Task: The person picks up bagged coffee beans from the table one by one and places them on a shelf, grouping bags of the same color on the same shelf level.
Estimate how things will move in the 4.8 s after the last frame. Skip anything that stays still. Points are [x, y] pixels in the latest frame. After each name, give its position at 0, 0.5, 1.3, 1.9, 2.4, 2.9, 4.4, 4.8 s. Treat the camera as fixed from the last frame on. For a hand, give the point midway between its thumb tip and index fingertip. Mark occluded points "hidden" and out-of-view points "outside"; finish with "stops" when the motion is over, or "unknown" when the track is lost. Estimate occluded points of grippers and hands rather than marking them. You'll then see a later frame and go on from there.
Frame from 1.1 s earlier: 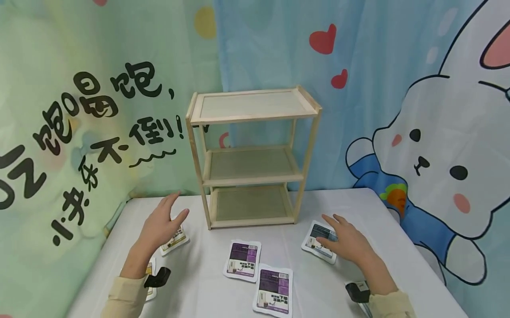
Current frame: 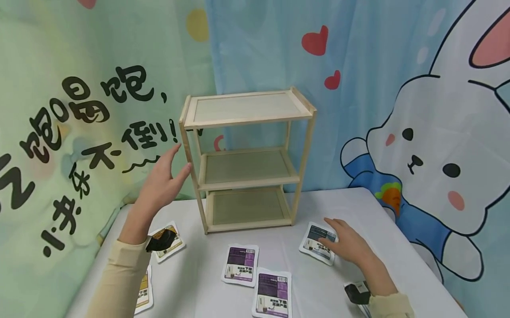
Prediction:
blue and white coffee bag: [318, 243] [318, 243] [318, 243] [318, 241] [320, 240] [317, 234] [313, 206] [314, 191]
left hand: [208, 154] [206, 128] [210, 115] [207, 117] stops
right hand: [333, 225] [338, 225] [335, 230] [336, 235] [335, 233] [332, 227] [328, 202] [328, 191]

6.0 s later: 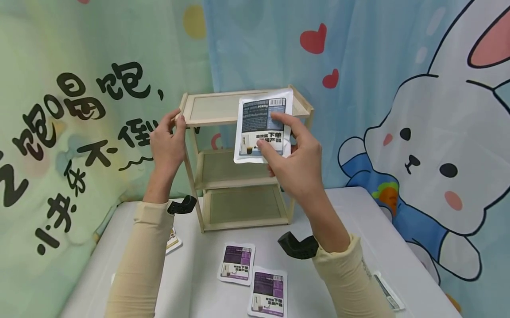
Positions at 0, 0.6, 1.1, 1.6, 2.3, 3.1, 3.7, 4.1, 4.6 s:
blue and white coffee bag: [264, 127] [233, 86] [216, 75] [213, 85] [215, 100] [215, 104] [218, 106] stops
right hand: [281, 130] [251, 89] [235, 77] [233, 85] [235, 96] [238, 100] [258, 99] [271, 102] [312, 123]

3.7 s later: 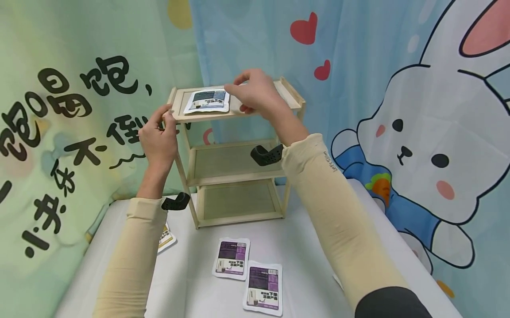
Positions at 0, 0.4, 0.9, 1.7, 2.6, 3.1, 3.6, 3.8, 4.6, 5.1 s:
gray-blue and white coffee bag: [354, 290] [354, 290] [354, 290] [354, 290] [354, 290] [349, 278] [345, 266] [343, 261] [324, 250] [316, 243]
right hand: [248, 93] [261, 96] [302, 116] [367, 183] [401, 271] unknown

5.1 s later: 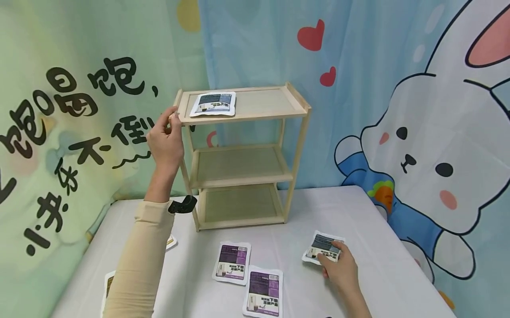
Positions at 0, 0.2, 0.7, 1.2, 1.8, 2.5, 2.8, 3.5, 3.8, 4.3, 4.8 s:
gray-blue and white coffee bag: [324, 249] [318, 238] [305, 220] [303, 209] [302, 188] [301, 149] [295, 126] [280, 93] [274, 89] [269, 92] [271, 96]
right hand: [339, 242] [333, 232] [320, 214] [317, 204] [316, 187] [316, 148] [310, 127] [296, 97] [291, 91] [288, 92] [287, 94]

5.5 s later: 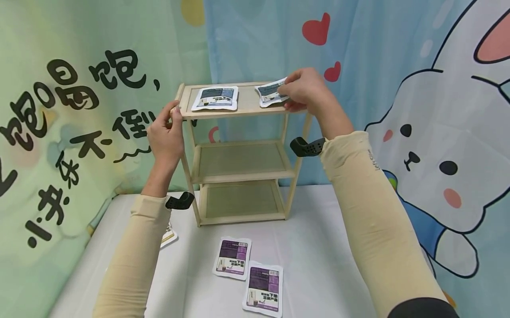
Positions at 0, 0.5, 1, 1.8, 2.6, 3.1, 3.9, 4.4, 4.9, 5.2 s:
purple and white coffee bag: [263, 288] [263, 288] [263, 288] [263, 288] [263, 288] [263, 288] [260, 284] [264, 275] [270, 263] [273, 252]
right hand: [297, 92] [305, 89] [306, 106] [304, 184] [296, 238] [295, 260] [279, 262] [284, 256] [289, 250] [291, 241]

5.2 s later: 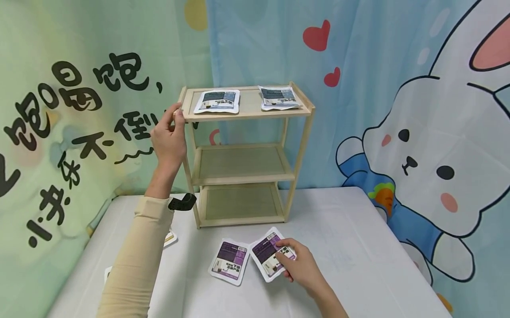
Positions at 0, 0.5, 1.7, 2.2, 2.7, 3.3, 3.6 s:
purple and white coffee bag: [273, 254] [261, 226] [233, 161] [223, 158] [218, 162] stops
right hand: [290, 243] [281, 218] [254, 158] [244, 156] [240, 159] [240, 162] [237, 163]

